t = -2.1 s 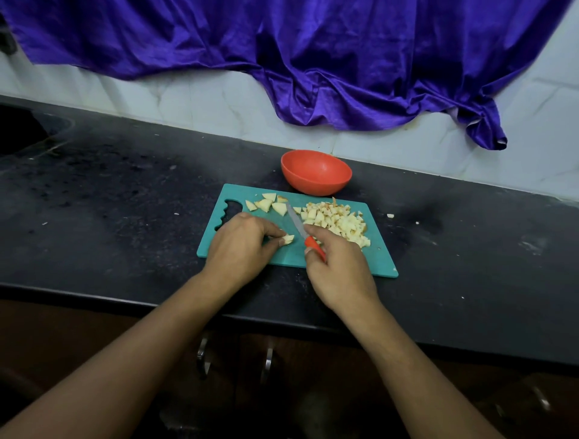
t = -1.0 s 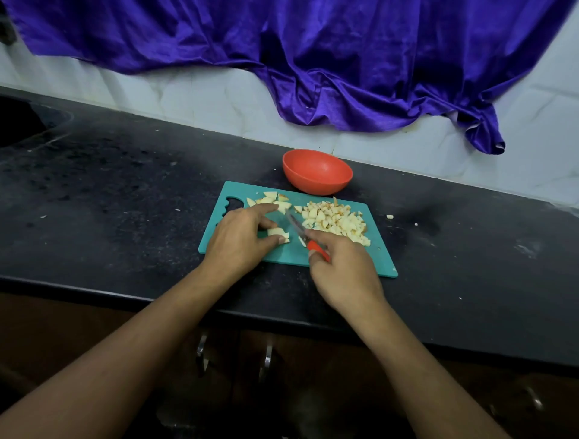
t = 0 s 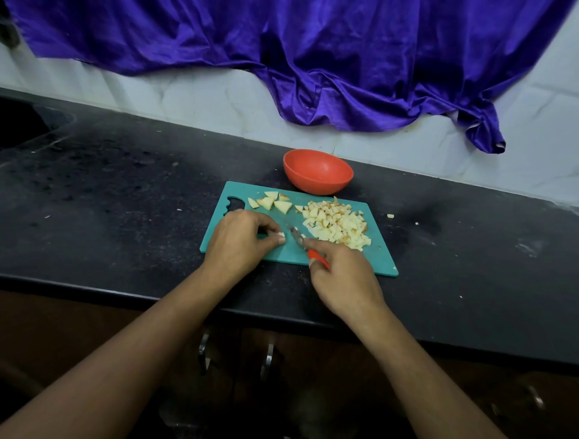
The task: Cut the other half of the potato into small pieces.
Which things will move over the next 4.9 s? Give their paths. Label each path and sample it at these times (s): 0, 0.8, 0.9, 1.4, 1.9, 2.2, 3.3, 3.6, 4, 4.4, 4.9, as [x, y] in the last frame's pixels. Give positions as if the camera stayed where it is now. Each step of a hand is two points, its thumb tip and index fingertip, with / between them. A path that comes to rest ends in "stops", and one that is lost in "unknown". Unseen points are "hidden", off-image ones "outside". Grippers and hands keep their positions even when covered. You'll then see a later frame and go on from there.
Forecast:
knife with orange handle: [304, 244] [277, 230] [278, 231] [289, 241] [312, 238] [320, 237] [311, 238] [291, 233] [286, 232] [295, 232] [294, 233]
triangular potato wedge: [283, 206] [283, 206] [283, 206] [283, 206] [283, 206] [287, 205] [278, 231] [277, 233] [277, 233] [270, 233] [272, 231]
left hand: [282, 236]/[279, 223] [274, 235]/[275, 229] [276, 234]/[276, 229] [253, 221]/[261, 204] [260, 218]/[266, 207] [283, 203]/[292, 189] [279, 235]/[275, 226] [280, 240]/[273, 228] [275, 238]/[275, 227] [256, 226]/[271, 223] [279, 237]/[273, 222]
right hand: [313, 255]/[303, 230] [286, 250]/[279, 219] [289, 254]/[282, 221] [295, 250]/[287, 222] [322, 251]/[315, 224] [326, 249]/[321, 219] [317, 249]/[310, 219] [295, 242]/[290, 214] [288, 241]/[284, 219] [301, 243]/[295, 215] [299, 243]/[294, 213]

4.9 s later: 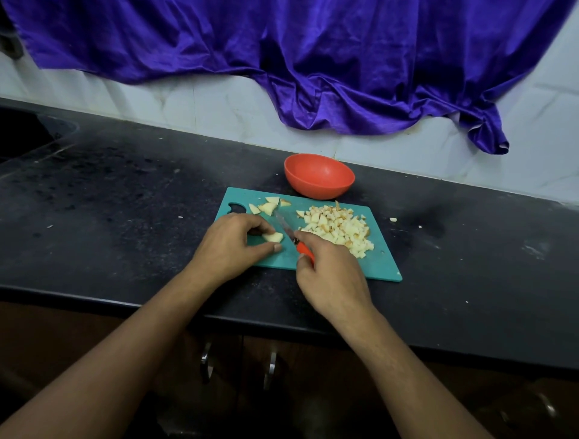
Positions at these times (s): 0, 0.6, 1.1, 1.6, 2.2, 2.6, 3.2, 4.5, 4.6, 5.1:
knife with orange handle: [295, 240] [274, 233] [281, 242] [270, 234] [275, 245] [271, 239] [309, 239] [291, 245] [286, 239] [291, 247]
triangular potato wedge: [273, 237] [275, 239] [275, 241] [277, 239] [271, 243] [278, 242] [280, 243] [285, 242] stops
left hand: [280, 243]/[274, 228] [274, 244]/[273, 235] [273, 239]/[273, 236] [270, 239]/[272, 236] [265, 239]/[268, 236] [266, 239]/[268, 235] [272, 246]/[282, 226] [282, 236]/[278, 234] stops
right hand: [301, 249]/[295, 219] [281, 261]/[280, 222] [285, 250]/[279, 218] [280, 263]/[277, 225] [281, 254]/[274, 221] [280, 263]/[274, 228] [314, 255]/[308, 224] [295, 259]/[291, 224] [293, 262]/[291, 228] [295, 257]/[291, 224]

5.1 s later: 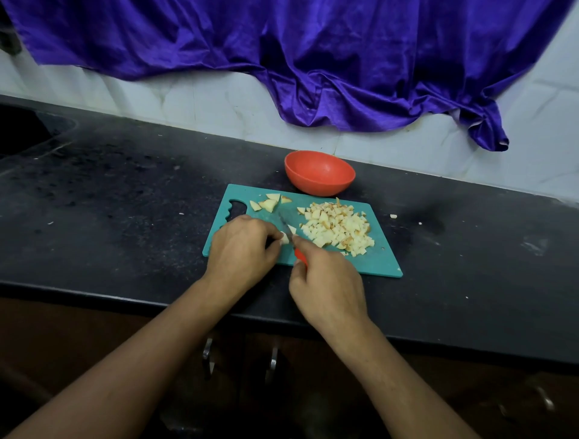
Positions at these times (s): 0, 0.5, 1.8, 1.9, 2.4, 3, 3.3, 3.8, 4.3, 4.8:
knife with orange handle: [292, 243] [284, 236] [284, 245] [284, 245] [314, 236] [319, 237] [307, 243] [316, 238] [342, 229] [338, 228]
triangular potato wedge: [286, 237] [288, 235] [283, 236] [283, 236] [291, 236] [297, 238] [296, 238] [291, 237] [304, 233] hidden
left hand: [279, 234]/[280, 229] [280, 233]/[278, 232] [274, 237]/[280, 234] [272, 237]/[279, 235] [283, 234]/[289, 221] [297, 232]/[298, 230] [296, 236]/[296, 229] [283, 227]/[281, 212] [307, 235]/[302, 223] [309, 245]/[307, 224]
right hand: [297, 253]/[292, 220] [289, 260]/[286, 226] [288, 255]/[285, 222] [287, 257]/[285, 224] [320, 254]/[313, 222] [321, 251]/[320, 222] [310, 252]/[305, 221] [320, 251]/[316, 221] [342, 241]/[345, 215] [339, 242]/[341, 214]

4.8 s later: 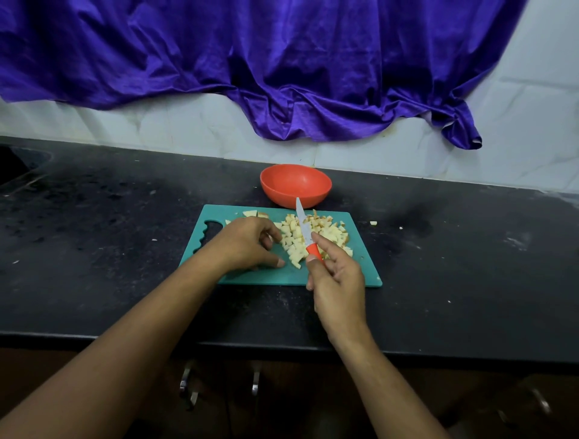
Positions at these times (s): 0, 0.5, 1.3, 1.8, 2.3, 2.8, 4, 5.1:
knife with orange handle: [309, 243] [305, 245] [305, 245] [305, 245] [268, 256] [252, 253] [265, 259] [258, 261]
small potato sliver with skin: [262, 215] [263, 215] [263, 216] [258, 239] [253, 253] [253, 253] [250, 257] [244, 254]
left hand: [284, 262]/[282, 240] [268, 230]/[268, 217] [263, 218]/[267, 205] [255, 238]/[264, 228] [250, 253]/[253, 248] [249, 252]/[249, 252] [244, 252]/[249, 248] [229, 247]/[236, 240]
right hand: [311, 257]/[312, 228] [307, 259]/[306, 232] [306, 258]/[306, 232] [307, 259]/[307, 232] [273, 268]/[266, 237] [262, 273]/[256, 242] [269, 269]/[263, 241] [265, 271]/[257, 244]

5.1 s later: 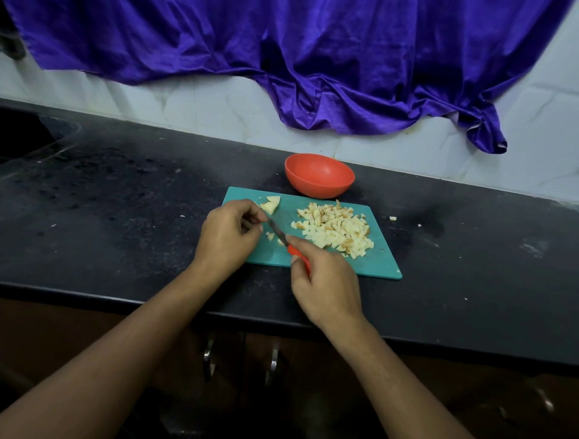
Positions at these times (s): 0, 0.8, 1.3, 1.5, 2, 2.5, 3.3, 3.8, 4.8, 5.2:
knife with orange handle: [287, 243] [315, 237] [311, 238] [300, 240] [288, 238] [280, 237] [277, 236] [287, 240] [286, 243] [278, 240]
thick potato wedge: [269, 207] [272, 206] [272, 235] stops
left hand: [257, 228]/[265, 222] [280, 212]/[275, 199] [272, 240]/[278, 227] [272, 238]/[271, 227] [264, 238]/[271, 227] [272, 240]/[268, 233] stops
right hand: [294, 253]/[286, 227] [320, 246]/[315, 225] [316, 248]/[312, 225] [306, 252]/[301, 226] [290, 246]/[289, 221] [286, 248]/[281, 221] [283, 252]/[278, 226] [292, 251]/[286, 226] [291, 254]/[287, 228] [285, 253]/[279, 227]

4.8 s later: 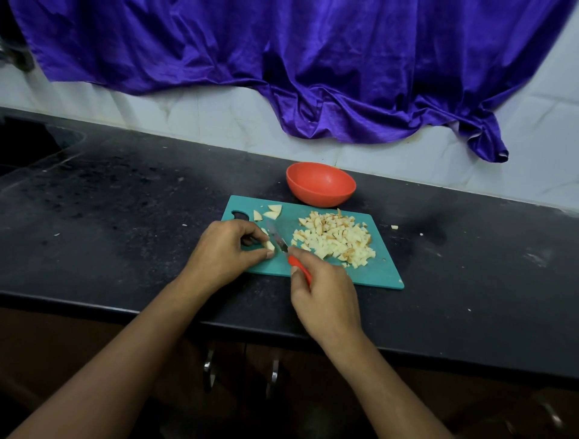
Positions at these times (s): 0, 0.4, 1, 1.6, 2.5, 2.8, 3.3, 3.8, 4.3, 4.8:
knife with orange handle: [288, 253] [279, 250] [290, 248] [278, 245] [277, 248] [285, 250] [280, 250] [284, 252] [308, 245] [314, 242]
left hand: [272, 252]/[268, 240] [269, 250]/[269, 242] [270, 250]/[271, 244] [269, 251]/[271, 247] [271, 249]/[271, 245] [271, 249]/[272, 244] [271, 250]/[269, 247] [271, 249]/[270, 247] [255, 234]/[258, 220] [276, 240]/[285, 232]
right hand: [292, 264]/[289, 238] [286, 263]/[280, 236] [294, 259]/[289, 233] [287, 266]/[282, 236] [286, 269]/[280, 239] [292, 265]/[285, 238] [285, 268]/[281, 238] [293, 265]/[287, 239] [313, 257]/[310, 235] [320, 255]/[317, 236]

